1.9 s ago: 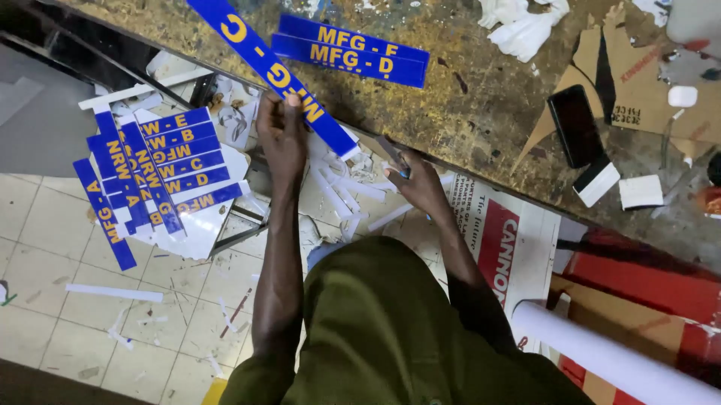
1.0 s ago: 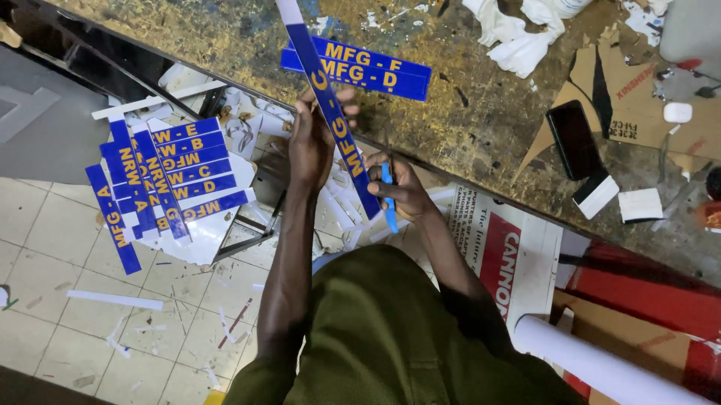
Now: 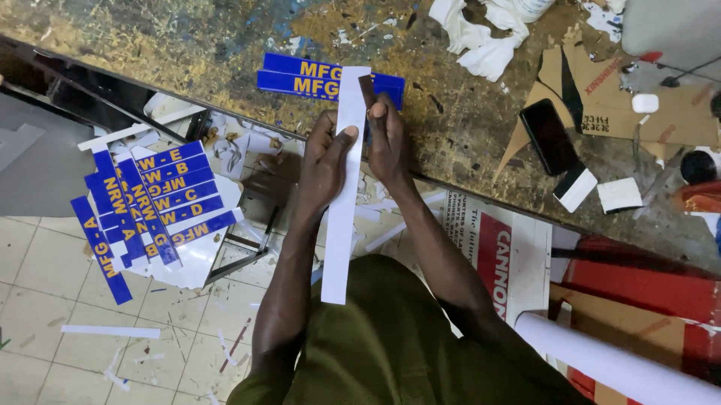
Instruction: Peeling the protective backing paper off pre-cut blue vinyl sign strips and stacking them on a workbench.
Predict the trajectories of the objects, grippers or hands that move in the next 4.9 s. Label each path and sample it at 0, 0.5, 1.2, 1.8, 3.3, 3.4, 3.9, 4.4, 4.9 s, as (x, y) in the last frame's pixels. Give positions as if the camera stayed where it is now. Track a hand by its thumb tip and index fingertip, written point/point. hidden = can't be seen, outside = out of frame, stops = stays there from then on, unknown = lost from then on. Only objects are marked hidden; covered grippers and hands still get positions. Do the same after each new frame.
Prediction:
blue MFG - C sign strip with white backing: (345, 182) (347, 183) (346, 174) (347, 167) (335, 140) (339, 144) (343, 141) (341, 131) (309, 124)
blue-handled utility knife: (371, 115) (368, 128) (360, 163) (358, 163) (362, 187) (362, 183) (363, 179) (360, 171) (356, 211)
left hand: (351, 124)/(354, 125) (354, 114)/(361, 117) (339, 115)/(343, 119) (334, 116)/(342, 113) (333, 141)/(340, 159) (333, 142)/(342, 161) (335, 136)/(342, 159) (337, 126)/(345, 148) (301, 111)/(314, 132)
right hand: (383, 107)/(365, 124) (379, 116)/(352, 113) (365, 140)/(343, 158) (364, 142)/(352, 168) (367, 155)/(344, 159) (361, 158)/(345, 146) (365, 152)/(343, 143) (364, 150)/(338, 148) (356, 192)/(355, 216)

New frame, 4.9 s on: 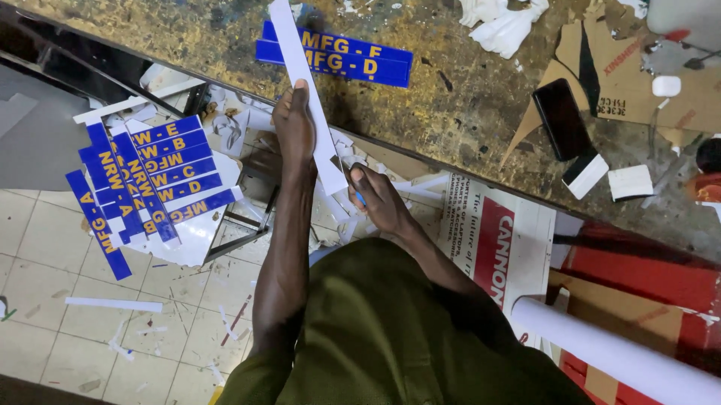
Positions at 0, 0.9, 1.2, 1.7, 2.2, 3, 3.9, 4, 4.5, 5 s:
blue MFG - C sign strip with white backing: (308, 97) (263, 90) (253, 101) (241, 136) (240, 146) (248, 143) (264, 141) (269, 143) (274, 142) (278, 141)
blue-handled utility knife: (355, 191) (369, 184) (368, 174) (378, 173) (375, 179) (373, 181) (372, 174) stops
left hand: (300, 83)/(313, 106) (261, 95)/(279, 110) (327, 125)/(325, 110) (327, 148)/(321, 125) (341, 175)/(334, 158) (340, 177)/(334, 162) (339, 163)/(338, 150) stops
right hand: (356, 171)/(353, 197) (343, 183)/(343, 158) (349, 165)/(346, 156) (391, 152)/(372, 153) (379, 162)/(370, 174) (378, 172)/(369, 184) (382, 157)/(374, 156) stops

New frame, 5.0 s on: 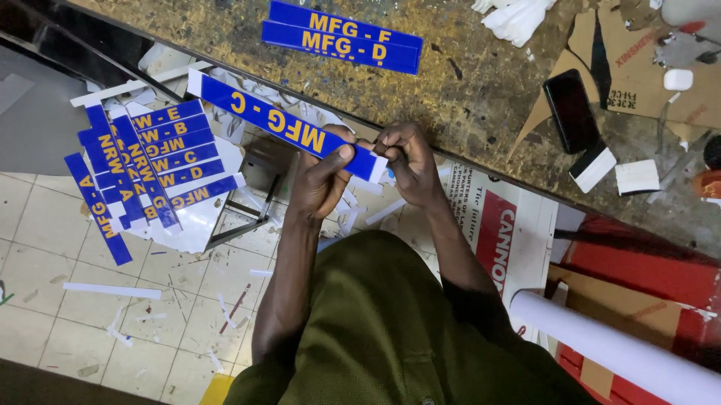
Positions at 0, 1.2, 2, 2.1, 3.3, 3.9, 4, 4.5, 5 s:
blue MFG - C sign strip with white backing: (286, 126) (284, 128) (284, 127) (286, 127) (265, 131) (311, 117) (316, 116) (322, 124) (318, 119)
blue-handled utility knife: (386, 163) (376, 153) (378, 158) (376, 160) (403, 168) (426, 163) (426, 163) (421, 175) (408, 182)
left hand: (348, 148)/(348, 138) (345, 132)/(345, 124) (343, 131)/(343, 121) (343, 130)/(344, 119) (365, 131)/(360, 123) (303, 116)/(307, 112) (264, 112)/(274, 113) (294, 109)/(291, 104) (276, 110)/(270, 95)
right hand: (395, 143)/(388, 143) (387, 140)/(388, 144) (388, 139)/(389, 144) (386, 146)/(389, 149) (387, 147)/(381, 133) (414, 134)/(414, 135) (416, 136)/(418, 138) (416, 146)/(417, 148) (403, 149)/(403, 152)

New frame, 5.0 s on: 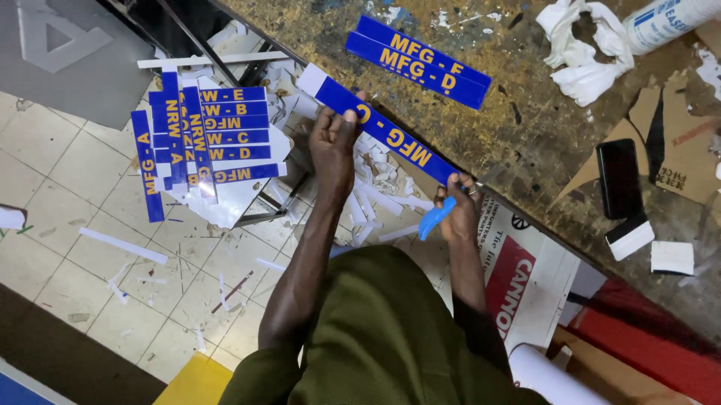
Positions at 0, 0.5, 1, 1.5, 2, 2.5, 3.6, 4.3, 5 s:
blue MFG - C sign strip with white backing: (383, 128) (367, 126) (433, 134) (418, 87) (409, 75) (415, 77) (379, 64) (431, 88) (399, 78)
blue-handled utility knife: (448, 207) (449, 206) (477, 155) (437, 146) (421, 190) (417, 170) (437, 192) (434, 184) (421, 180)
left hand: (354, 110)/(351, 96) (329, 105)/(334, 102) (373, 182)/(371, 176) (396, 167)/(387, 177) (408, 149)/(407, 157) (418, 149)/(413, 156) (404, 132)/(393, 142) (409, 140)/(429, 131) (402, 142)/(404, 118)
right hand: (452, 174)/(450, 177) (447, 174)/(446, 169) (481, 111)/(486, 124) (435, 130)/(451, 101) (434, 158)/(416, 159) (430, 145)/(425, 155) (447, 170)/(433, 156) (419, 156)/(428, 141) (406, 175)/(409, 165)

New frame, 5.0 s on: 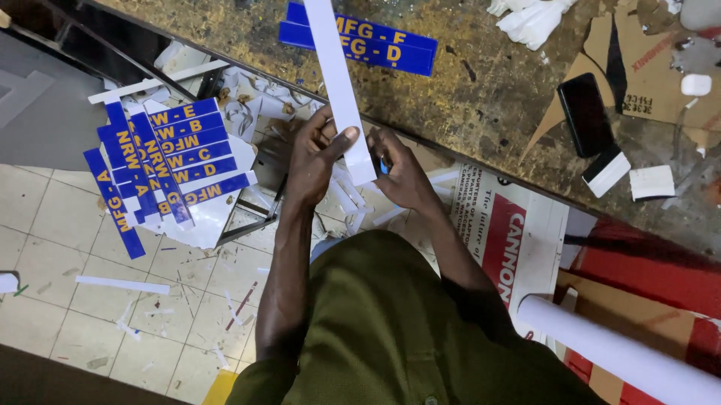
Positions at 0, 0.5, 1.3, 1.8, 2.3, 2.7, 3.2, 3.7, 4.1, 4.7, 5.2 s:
blue MFG - C sign strip with white backing: (333, 65) (337, 71) (338, 71) (341, 68) (305, 72) (305, 70) (277, 107) (284, 117) (283, 111) (299, 106) (300, 106)
blue-handled utility knife: (382, 164) (371, 152) (378, 162) (382, 160) (412, 172) (410, 168) (429, 166) (398, 168) (397, 167) (394, 166) (391, 166)
left hand: (352, 130)/(350, 105) (359, 137)/(356, 113) (357, 129)/(353, 115) (362, 124)/(358, 111) (348, 126)/(334, 111) (370, 133)/(345, 106) (359, 138)/(344, 112) (356, 153)/(336, 124) (360, 161)/(338, 128) (360, 161)/(346, 127) (360, 160)/(346, 127)
right hand: (366, 162)/(367, 151) (336, 154)/(349, 149) (376, 173)/(368, 161) (374, 163)/(372, 158) (403, 143)/(396, 135) (380, 150)/(382, 144) (403, 149)/(414, 146) (413, 146)/(399, 144) (415, 156)/(388, 157) (400, 163)/(384, 168) (409, 168)/(383, 167)

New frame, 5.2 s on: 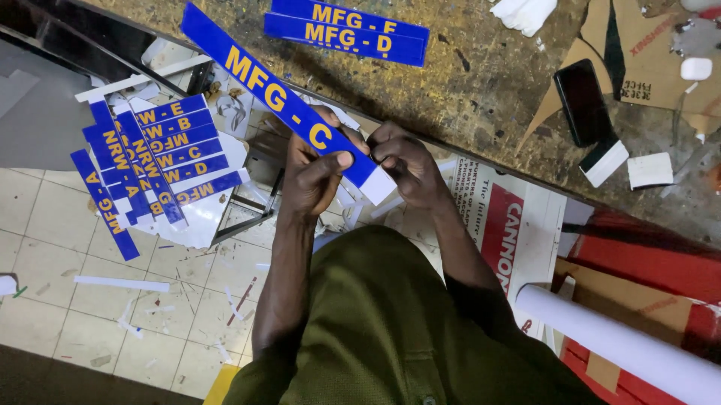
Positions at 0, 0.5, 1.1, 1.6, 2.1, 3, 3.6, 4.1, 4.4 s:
blue MFG - C sign strip with white backing: (285, 104) (289, 103) (288, 103) (290, 105) (287, 110) (285, 113) (295, 118) (302, 115) (311, 116)
blue-handled utility knife: (381, 163) (381, 163) (380, 161) (382, 158) (383, 159) (378, 151) (382, 143) (388, 151) (388, 155)
left hand: (350, 158)/(334, 123) (350, 156)/(334, 121) (350, 152)/(338, 121) (356, 154)/(338, 119) (357, 153)/(336, 121) (357, 150)/(331, 121) (356, 140)/(336, 114) (365, 128)/(350, 108) (364, 126)/(353, 106)
right hand: (399, 165)/(373, 164) (395, 160)/(371, 164) (395, 159)/(372, 159) (403, 169)/(374, 155) (411, 177)/(372, 155) (390, 164)/(370, 145) (399, 174)/(399, 133) (403, 136)/(408, 127) (401, 133)/(409, 129)

